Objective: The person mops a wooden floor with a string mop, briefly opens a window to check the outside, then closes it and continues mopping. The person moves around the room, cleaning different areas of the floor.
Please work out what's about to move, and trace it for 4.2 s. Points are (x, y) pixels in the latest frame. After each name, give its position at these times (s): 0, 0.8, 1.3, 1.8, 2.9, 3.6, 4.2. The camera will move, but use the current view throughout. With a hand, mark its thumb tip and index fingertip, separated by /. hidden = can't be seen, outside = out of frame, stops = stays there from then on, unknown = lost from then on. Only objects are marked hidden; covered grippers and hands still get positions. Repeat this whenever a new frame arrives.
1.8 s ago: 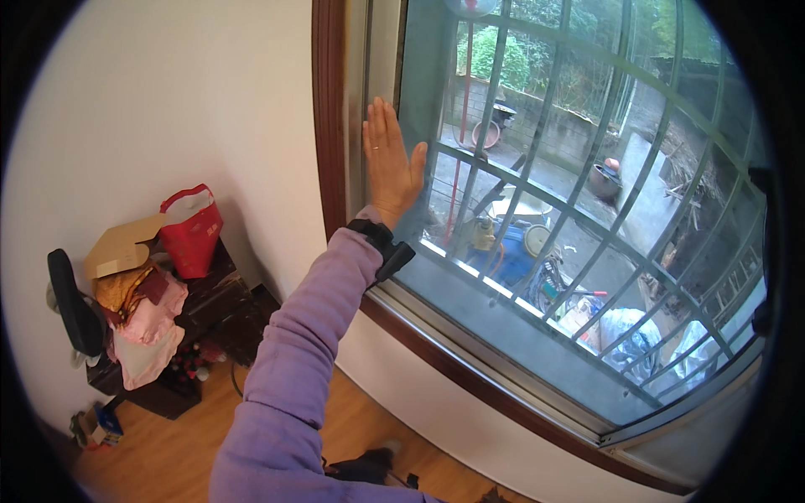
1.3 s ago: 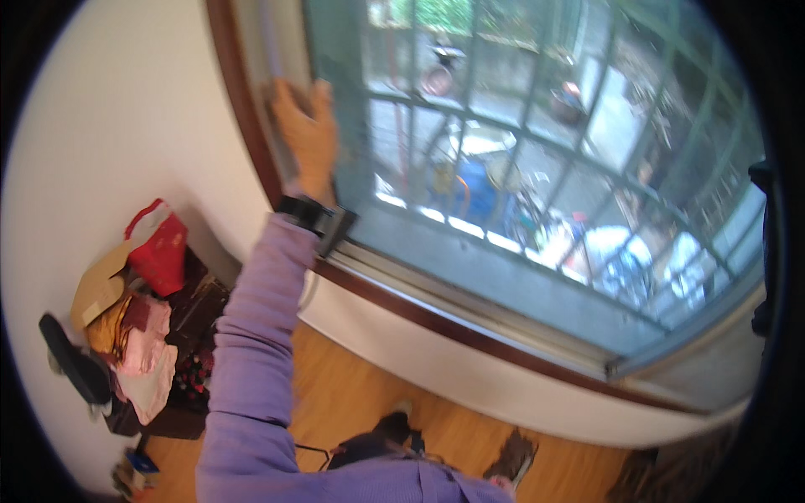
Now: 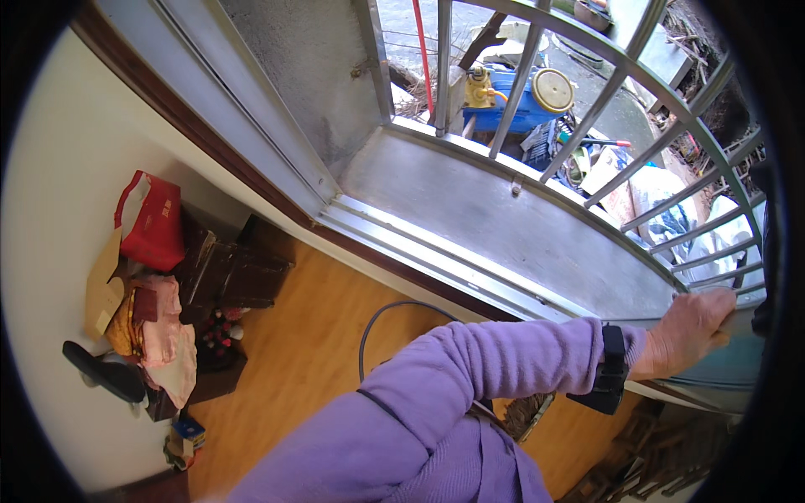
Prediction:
string mop: (526, 412) (550, 386) hidden hidden hidden hidden hidden
left hand: (718, 339)/(721, 309) (404, 213)/(379, 182) (387, 175)/(384, 169) (372, 164)/(366, 160) (498, 258)/(502, 253) (505, 210)/(514, 205) (500, 257)/(536, 243)
right hand: (532, 424)/(528, 429) (546, 407)/(545, 413) (545, 408)/(545, 410) (539, 391)/(537, 386) (553, 403)/(547, 403) (517, 406)/(516, 402) (520, 408)/(517, 405)

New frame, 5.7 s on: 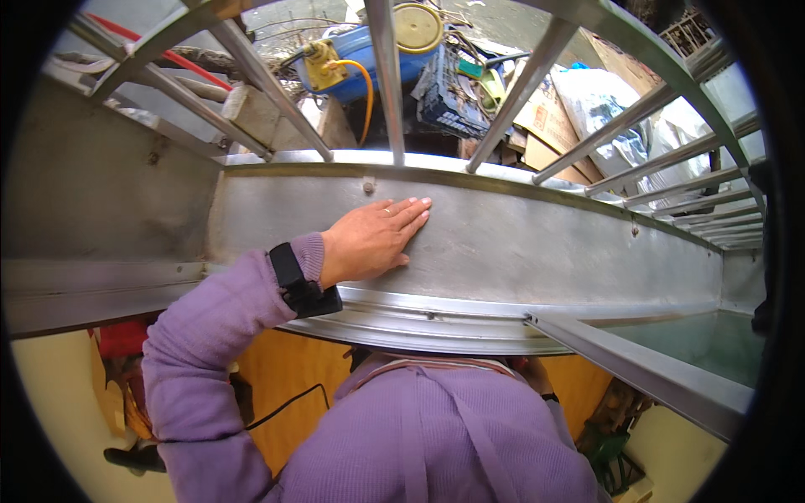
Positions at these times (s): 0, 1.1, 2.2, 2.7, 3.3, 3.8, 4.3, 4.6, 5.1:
left hand: (413, 256)/(434, 207) (420, 217)/(431, 168) (524, 326)/(558, 302) (519, 325)/(550, 298) (538, 328)/(581, 305) (612, 226)/(650, 158) (642, 167)/(660, 100) (620, 149)/(650, 97) (606, 213)/(628, 184)
right hand: (517, 358)/(513, 347) (524, 353)/(514, 350) (517, 375)/(512, 378) (509, 368)/(505, 369) (497, 357)/(492, 357) (495, 353)/(482, 357) (498, 350)/(485, 355) (500, 349)/(488, 354) (507, 340)/(495, 344)

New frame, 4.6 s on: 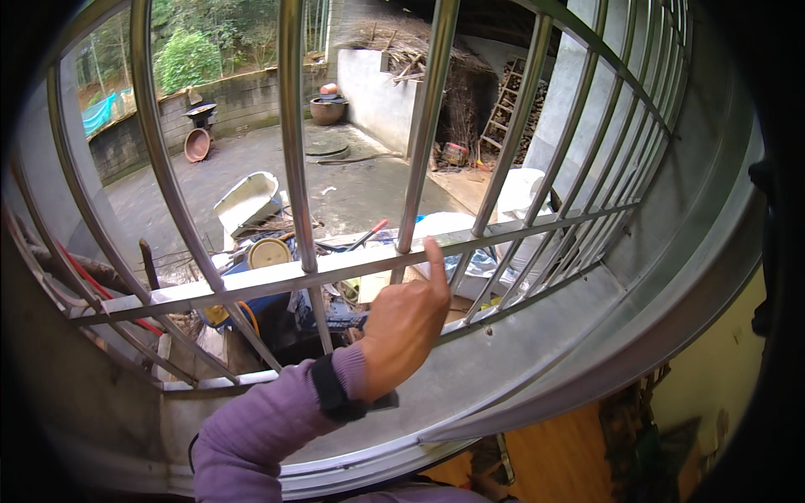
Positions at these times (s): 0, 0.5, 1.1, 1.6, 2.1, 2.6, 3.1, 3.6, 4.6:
sliding glass window pane: (698, 258) (698, 258) (642, 347) (643, 339) (619, 341) (548, 238) (370, 369) (416, 486) (361, 428)
left hand: (423, 297)/(427, 242) (434, 347)/(438, 318) (520, 439)/(516, 389) (502, 425)/(500, 398) (444, 453)/(440, 427) (350, 471)/(345, 446) (253, 486)/(239, 464) outside (217, 471)/(214, 464)
right hand: (469, 471)/(461, 480) (468, 461)/(461, 470) (451, 430)/(444, 439) (442, 429)/(437, 437) (430, 427)/(427, 435) (427, 430)/(425, 437) (469, 464)/(468, 469) (495, 491)/(497, 496) (505, 489)/(507, 497)

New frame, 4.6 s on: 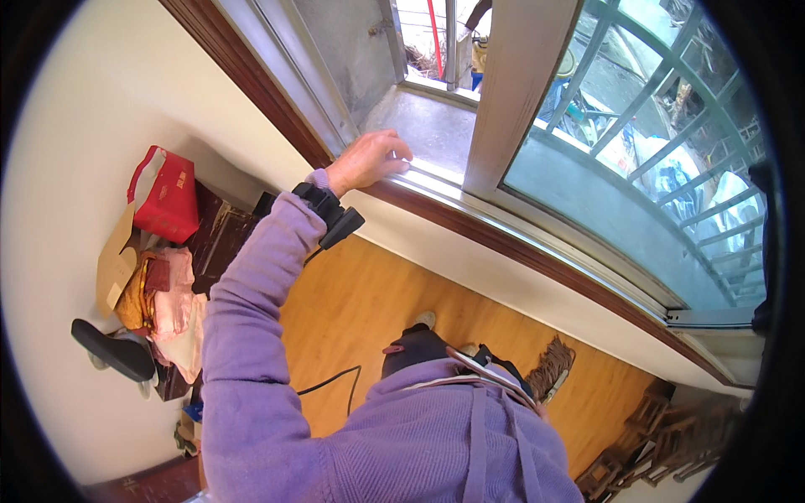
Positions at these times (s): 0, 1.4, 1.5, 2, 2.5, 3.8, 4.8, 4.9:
sliding glass window pane: (642, 151) (642, 151) (642, 151) (642, 151) (642, 151) (649, 175) hidden hidden
string mop: (551, 372) (544, 376) (548, 375) (546, 378) (547, 381) (547, 377) (555, 389) (553, 385)
left hand: (404, 165)/(407, 157) (375, 124)/(384, 104) (369, 129)/(377, 108) (440, 205)/(443, 191) (425, 161)/(429, 159) (380, 100)/(326, 58) (384, 87)/(385, 55) (377, 81)/(378, 49)
right hand: (540, 401)/(534, 410) (532, 415)/(525, 423) (534, 415)/(526, 423) (531, 417)/(523, 426) (525, 416)/(519, 424) (513, 415)/(505, 420) (517, 424)/(509, 427) (508, 418)/(501, 420)

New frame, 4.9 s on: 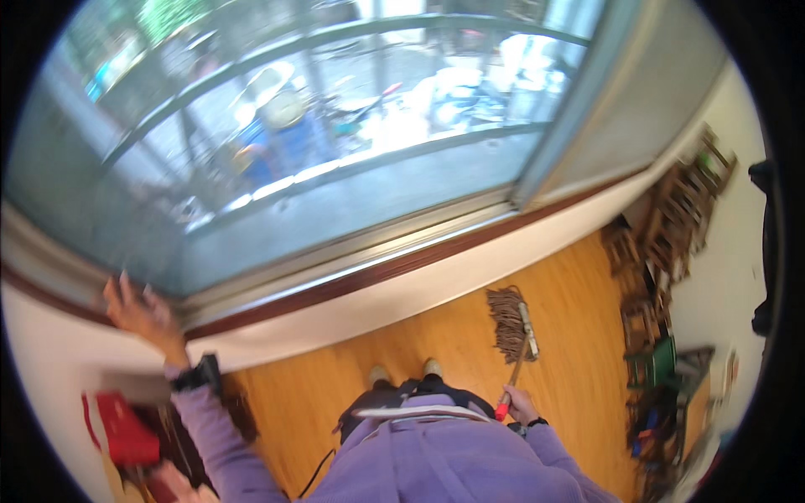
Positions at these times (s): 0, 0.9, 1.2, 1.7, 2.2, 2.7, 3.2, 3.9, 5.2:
sliding mesh window screen: (642, 107) (642, 107) (642, 107) (642, 107) (642, 107) (642, 107) (642, 107) (642, 107) (583, 55)
string mop: (514, 329) (513, 326) (512, 319) (516, 313) (510, 309) (509, 311) (511, 310) (511, 318) (538, 324)
left hand: (146, 286)/(124, 269) (115, 271)/(91, 255) (182, 135)/(163, 79) unknown
right hand: (509, 385)/(506, 392) (469, 354)/(462, 358) (480, 342)/(474, 346) (483, 334)/(478, 339) (487, 330)/(482, 337) (487, 331)/(483, 338) (486, 331)/(483, 340) (486, 338)/(485, 347) (504, 369)/(504, 373)

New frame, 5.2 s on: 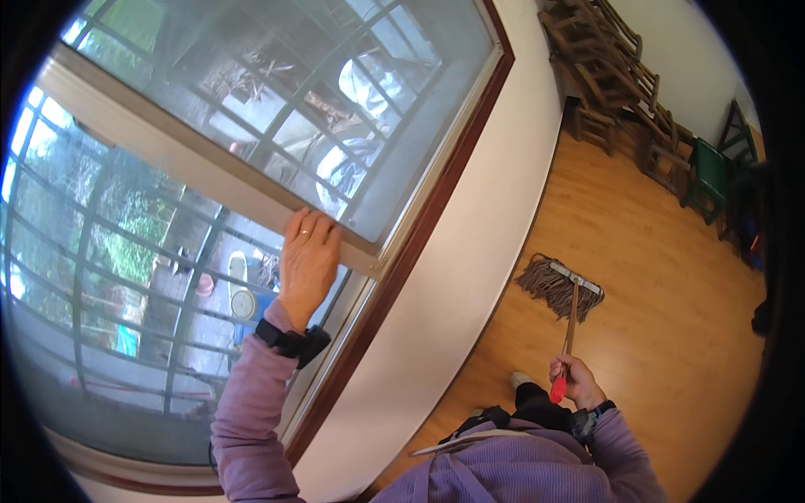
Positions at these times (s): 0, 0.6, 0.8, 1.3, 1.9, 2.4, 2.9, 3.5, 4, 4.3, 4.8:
sliding mesh window screen: (296, 113) (238, 110) (213, 157) (195, 211) (179, 297) (122, 304) (88, 323) stops
string mop: (565, 293) (571, 308) (565, 302) (562, 297) (567, 296) (545, 288) hidden hidden hidden (542, 313) (555, 326)
left hand: (347, 244)/(349, 229) (335, 299)/(330, 301) (296, 349)/(291, 354) (240, 428)/(237, 433) (229, 473)/(227, 479) (239, 466)/(237, 468) (214, 421)/(177, 427) (324, 329)/(301, 305) (390, 375)/(382, 358) (364, 385)/(361, 382) (313, 417)/(324, 407)
right hand: (558, 357)/(560, 362) (561, 358)/(561, 366) (547, 358)/(548, 364) (530, 353)/(529, 359) (541, 350)/(541, 356) (549, 353)/(541, 343) (530, 341)/(517, 338) (524, 342)/(510, 338) (533, 365)/(522, 356) (546, 387)/(540, 376) (560, 404)/(558, 392)

